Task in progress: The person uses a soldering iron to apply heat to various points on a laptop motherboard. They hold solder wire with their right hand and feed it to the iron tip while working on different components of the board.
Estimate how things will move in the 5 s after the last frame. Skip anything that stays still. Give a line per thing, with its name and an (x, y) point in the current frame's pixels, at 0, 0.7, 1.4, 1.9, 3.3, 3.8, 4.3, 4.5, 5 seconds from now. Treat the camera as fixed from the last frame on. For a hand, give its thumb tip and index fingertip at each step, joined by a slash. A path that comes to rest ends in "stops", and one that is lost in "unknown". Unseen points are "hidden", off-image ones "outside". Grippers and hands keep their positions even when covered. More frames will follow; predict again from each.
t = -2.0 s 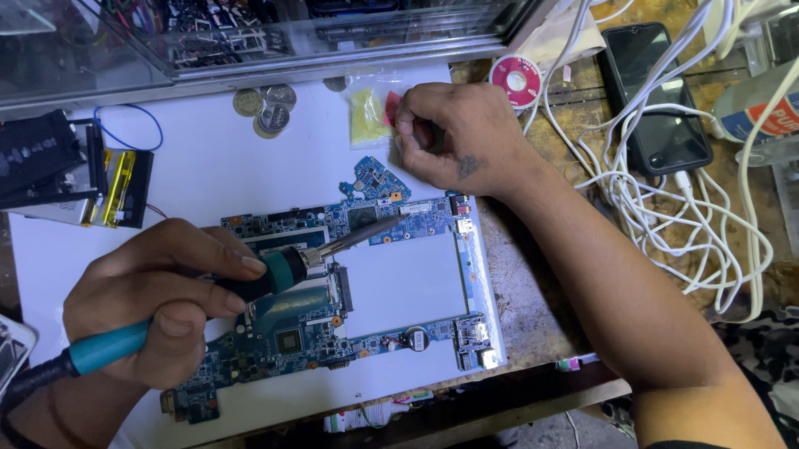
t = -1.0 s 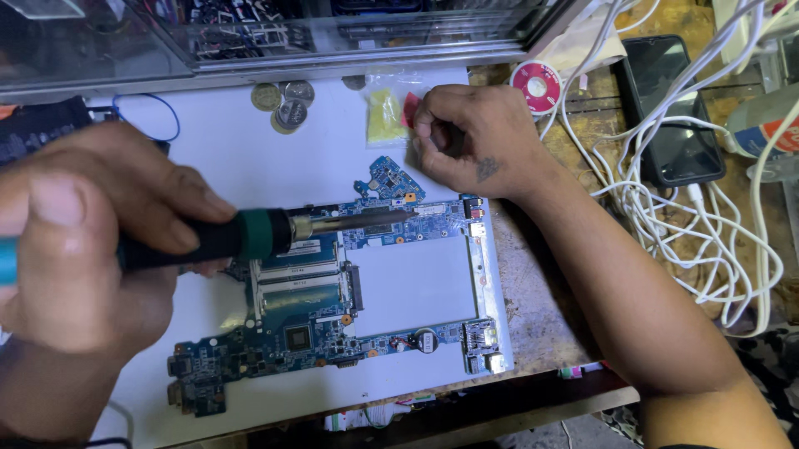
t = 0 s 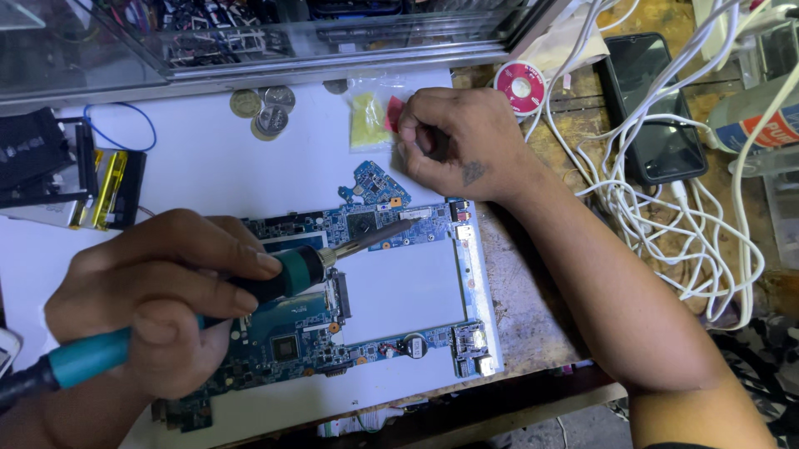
teal and black soldering iron: (285, 274) (298, 276) (299, 277) (299, 269) (291, 260) (291, 260) (284, 247) stops
left hand: (165, 313)/(233, 293) (201, 315)/(254, 300) (202, 321)/(257, 300) (197, 289)/(245, 289) (183, 255)/(235, 268) (182, 262)/(234, 274) (169, 225)/(226, 257) (172, 229)/(227, 254) (175, 228)/(230, 256)

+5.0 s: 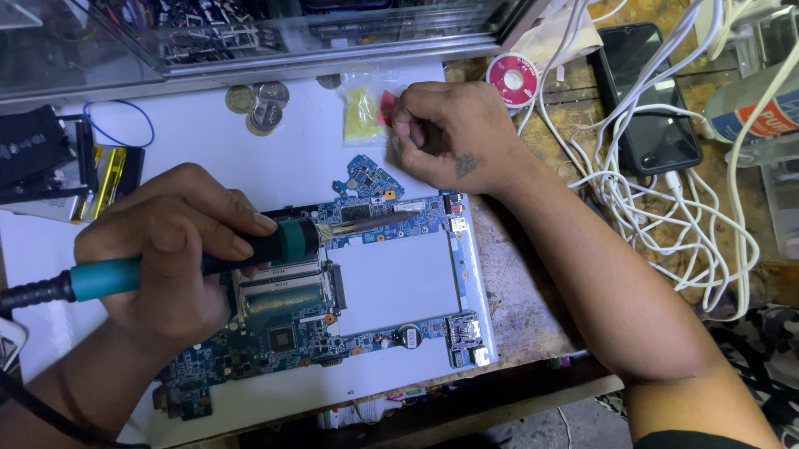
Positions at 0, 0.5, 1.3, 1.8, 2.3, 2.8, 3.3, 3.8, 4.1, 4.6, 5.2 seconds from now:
teal and black soldering iron: (282, 242) (253, 231) (214, 219) (252, 250) (258, 259) (261, 256) (259, 250) (256, 239) (254, 232) (249, 220) (257, 240)
small blue circuit board: (368, 180) (368, 180) (373, 168) stops
left hand: (174, 219)/(229, 250) (114, 195)/(192, 237) (61, 141)/(157, 214) (112, 244)/(199, 261) (144, 259)/(205, 277) (150, 258)/(209, 273) (146, 243)/(203, 262) (137, 201)/(202, 243) (134, 185)/(202, 235) (134, 154)/(196, 220) (133, 201)/(195, 248)
right hand: (401, 141)/(410, 137) (403, 143)/(413, 138) (396, 172)/(370, 150) (399, 129)/(390, 116) (409, 107)/(410, 101) (412, 107)/(408, 100) (403, 131)/(401, 110) (402, 138)/(398, 127) stops

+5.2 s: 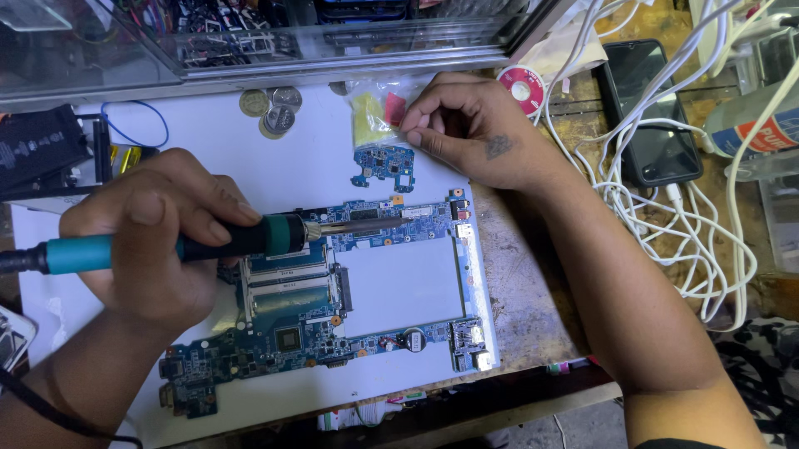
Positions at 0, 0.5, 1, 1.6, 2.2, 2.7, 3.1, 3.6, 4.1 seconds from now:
teal and black soldering iron: (266, 236) (273, 244) (278, 242) (290, 252) (294, 255) (293, 255) (290, 255) (275, 248) (243, 223)
left hand: (149, 194)/(204, 244) (165, 218)/(213, 253) (166, 213)/(216, 248) (194, 241)/(231, 260) (199, 251)/(240, 267) (203, 253)/(240, 272) (194, 248)/(235, 267) (163, 223)/(206, 243) (105, 190)/(179, 231)
right hand: (408, 141)/(406, 133) (407, 145)/(404, 135) (409, 130)/(403, 130) (409, 128)/(407, 130) (410, 128)/(406, 128) (405, 142)/(402, 133) (407, 144)/(401, 133) (414, 154)/(406, 145) (450, 180)/(441, 175)

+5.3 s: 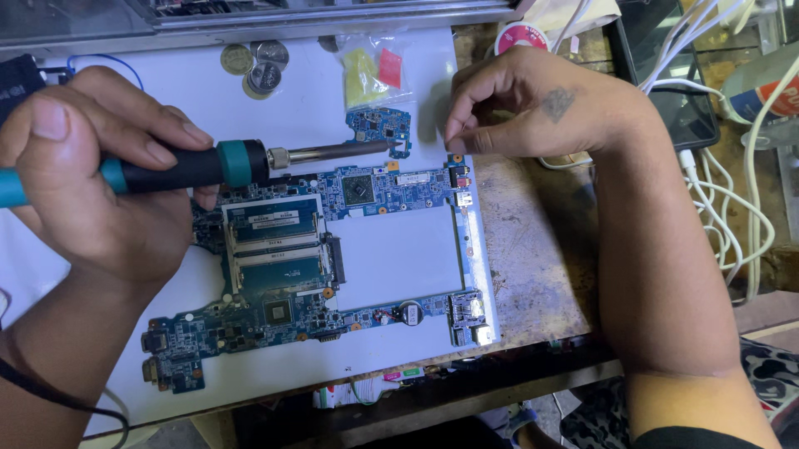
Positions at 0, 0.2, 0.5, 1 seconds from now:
teal and black soldering iron: (221, 166) (231, 177) (239, 188) (259, 207)
left hand: (56, 121)/(145, 178) (64, 134)/(157, 180) (82, 147)/(169, 198) (116, 166)/(192, 211)
right hand: (463, 152)/(451, 145) (467, 162)/(456, 153) (460, 180)/(450, 164) (449, 191)/(444, 176)

